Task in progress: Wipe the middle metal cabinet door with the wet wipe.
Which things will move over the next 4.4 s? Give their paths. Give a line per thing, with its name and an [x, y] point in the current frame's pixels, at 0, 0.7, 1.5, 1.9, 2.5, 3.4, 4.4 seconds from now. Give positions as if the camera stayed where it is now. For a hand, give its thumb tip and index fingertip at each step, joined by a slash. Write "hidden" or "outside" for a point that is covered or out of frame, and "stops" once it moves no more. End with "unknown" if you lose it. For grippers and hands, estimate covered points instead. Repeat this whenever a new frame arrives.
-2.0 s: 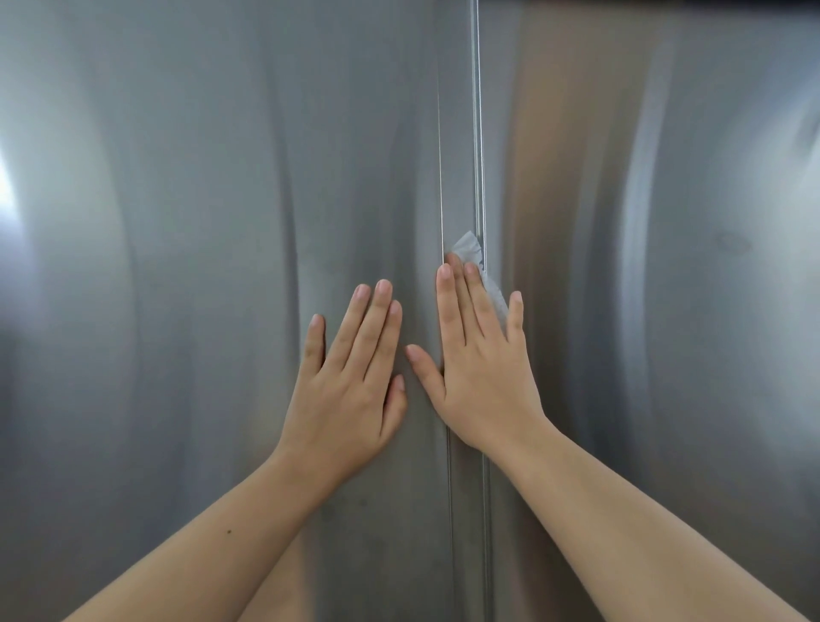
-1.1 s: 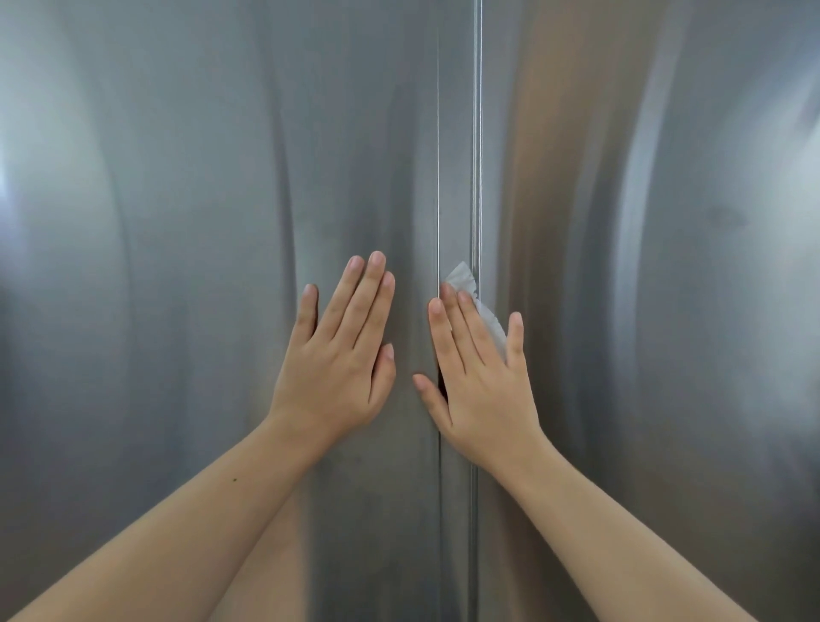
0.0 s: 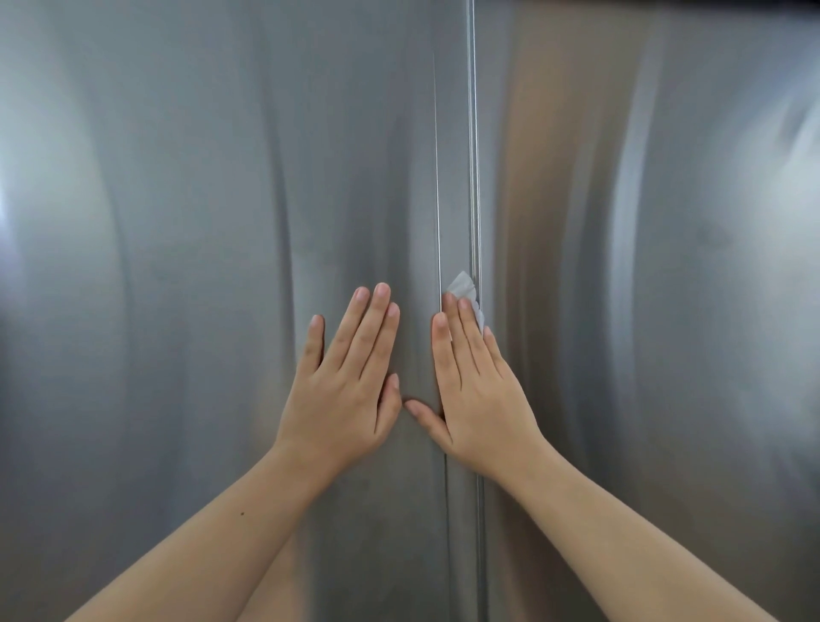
white wet wipe: [465, 294] [465, 313] [467, 317] [468, 353] [468, 413] [469, 519] [472, 613]
left hand: [387, 366]/[382, 299] [387, 366]/[384, 300] [385, 365]/[383, 299] [386, 403]/[387, 337] [400, 473]/[400, 407] [413, 586]/[407, 517] outside/[412, 588]
right hand: [406, 382]/[447, 310] [411, 403]/[445, 327] [405, 410]/[447, 331] [407, 449]/[448, 368] [411, 512]/[451, 427] outside/[451, 532] outside

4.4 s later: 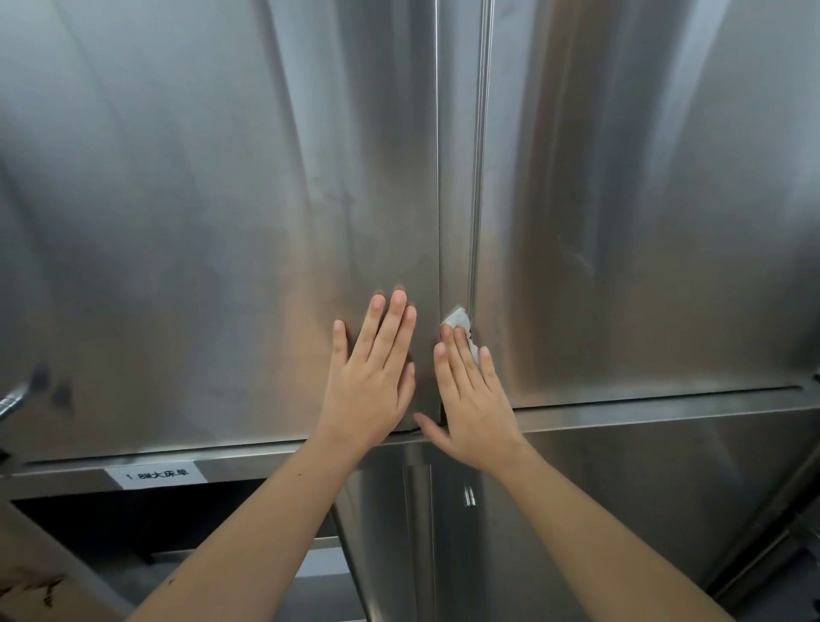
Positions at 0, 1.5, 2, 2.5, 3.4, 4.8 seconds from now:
white wet wipe: [460, 324] [460, 350] [462, 320] [462, 319] [458, 388] [199, 260]
left hand: [408, 358]/[405, 301] [408, 373]/[401, 317] [407, 372]/[404, 317] [407, 371]/[403, 318] [407, 372]/[402, 317] [62, 403]/[58, 333]
right hand: [415, 403]/[442, 328] [412, 431]/[443, 361] [409, 391]/[448, 327] [409, 385]/[452, 324] [413, 459]/[438, 394] [165, 366]/[160, 267]

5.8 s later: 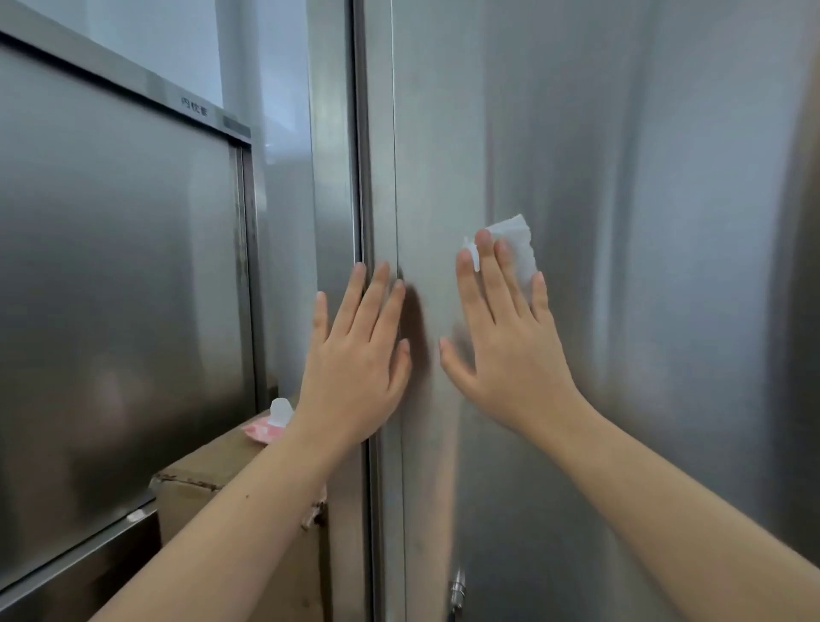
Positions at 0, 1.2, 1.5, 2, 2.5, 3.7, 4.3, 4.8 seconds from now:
white wet wipe: [510, 246] outside outside outside outside outside [382, 83] [383, 153]
left hand: [402, 336]/[392, 283] [360, 172]/[343, 102] [359, 174]/[344, 103] [358, 174]/[343, 105] [356, 174]/[341, 108] [365, 240]/[340, 168] [361, 313]/[335, 240] [355, 362]/[335, 291]
right hand: [446, 335]/[468, 255] outside outside outside [315, 2]/outside [321, 70]/outside [324, 161]/[357, 76] [332, 226]/[358, 146]

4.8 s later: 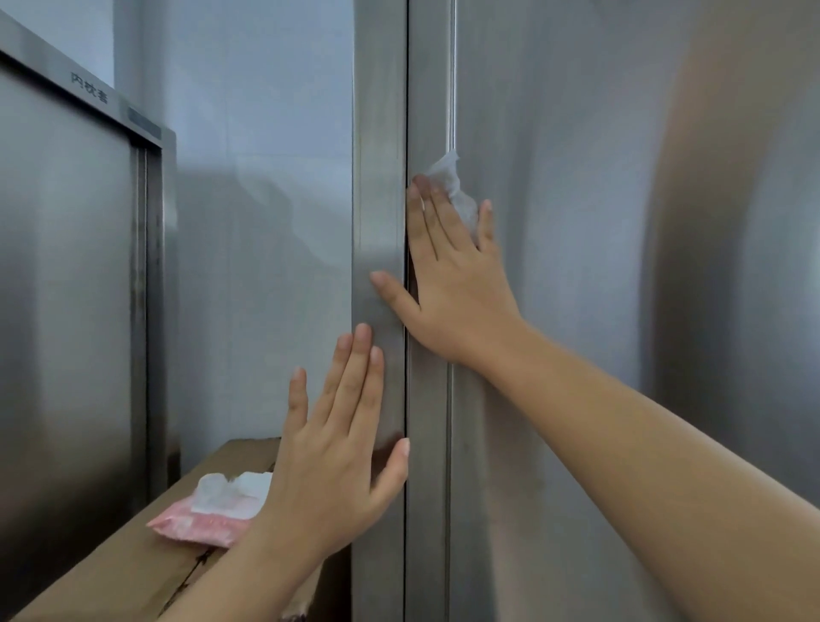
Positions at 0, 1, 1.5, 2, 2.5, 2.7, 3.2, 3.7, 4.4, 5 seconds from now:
white wet wipe: [450, 187] [445, 373] [443, 457] [444, 509] [445, 579] [445, 530] outside outside outside outside
left hand: [401, 432]/[370, 344] [381, 528]/[362, 440] [380, 591]/[360, 500] outside/[360, 533] outside/[364, 553] outside/[364, 562] outside/[368, 616] outside outside outside
right hand: [373, 264]/[413, 175] [382, 450]/[419, 373] [385, 532]/[417, 454] [388, 584]/[416, 502] outside/[416, 563] [385, 602]/[420, 519] outside/[415, 616] outside outside outside

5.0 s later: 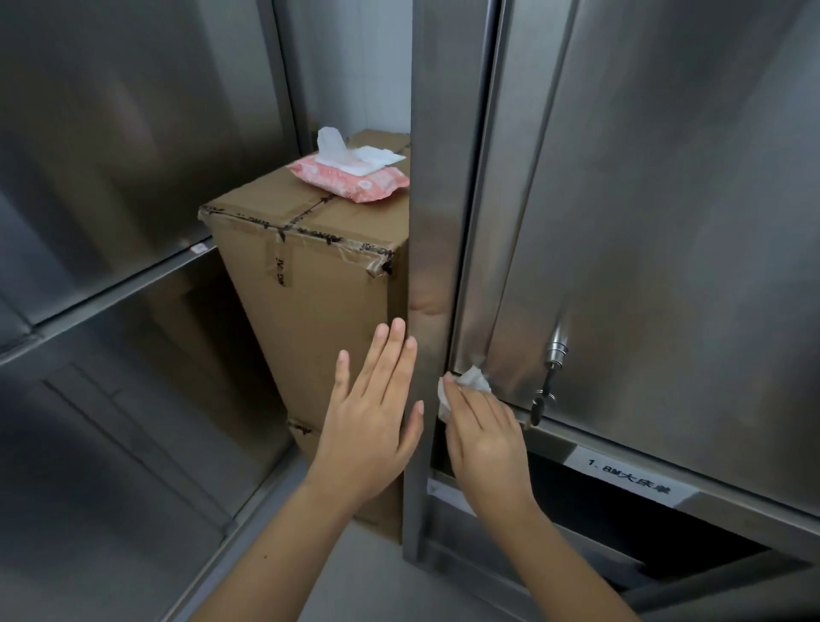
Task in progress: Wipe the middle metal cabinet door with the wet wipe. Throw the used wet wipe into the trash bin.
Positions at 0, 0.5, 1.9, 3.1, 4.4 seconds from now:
white wet wipe: [466, 386] [312, 409] hidden hidden hidden
left hand: [415, 397]/[405, 338] [267, 449]/[250, 405] unknown
right hand: [448, 425]/[449, 383] [317, 438]/[304, 392] unknown

